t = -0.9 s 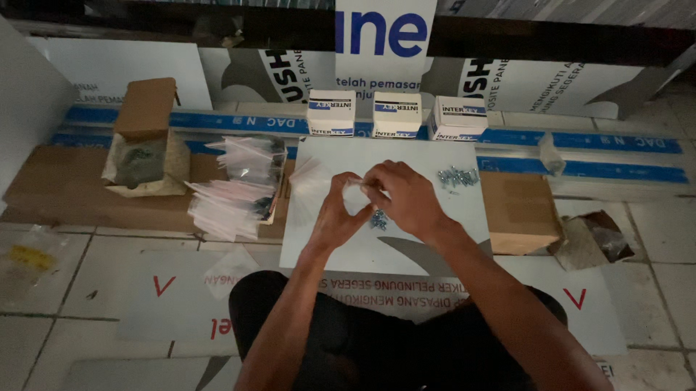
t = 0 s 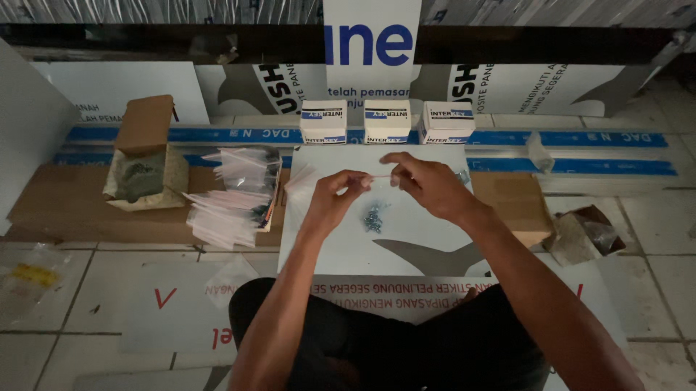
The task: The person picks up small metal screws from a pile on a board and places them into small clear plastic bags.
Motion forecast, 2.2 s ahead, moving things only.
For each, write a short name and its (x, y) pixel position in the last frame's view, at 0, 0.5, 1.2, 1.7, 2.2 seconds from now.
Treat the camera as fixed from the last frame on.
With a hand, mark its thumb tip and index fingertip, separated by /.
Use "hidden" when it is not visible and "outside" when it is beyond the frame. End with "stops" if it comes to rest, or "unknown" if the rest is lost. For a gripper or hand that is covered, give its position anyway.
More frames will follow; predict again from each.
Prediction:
small clear zip bag with screws: (377, 192) (381, 193) (381, 193) (390, 190) (393, 191)
left hand: (370, 180)/(372, 176) (374, 181)/(375, 178) (380, 179)/(385, 182) (383, 170)/(389, 171) (388, 169)/(391, 168)
right hand: (399, 178)/(384, 160) (396, 180)/(395, 182) (396, 181)/(398, 182) (405, 177)/(403, 178) (405, 172)/(402, 177)

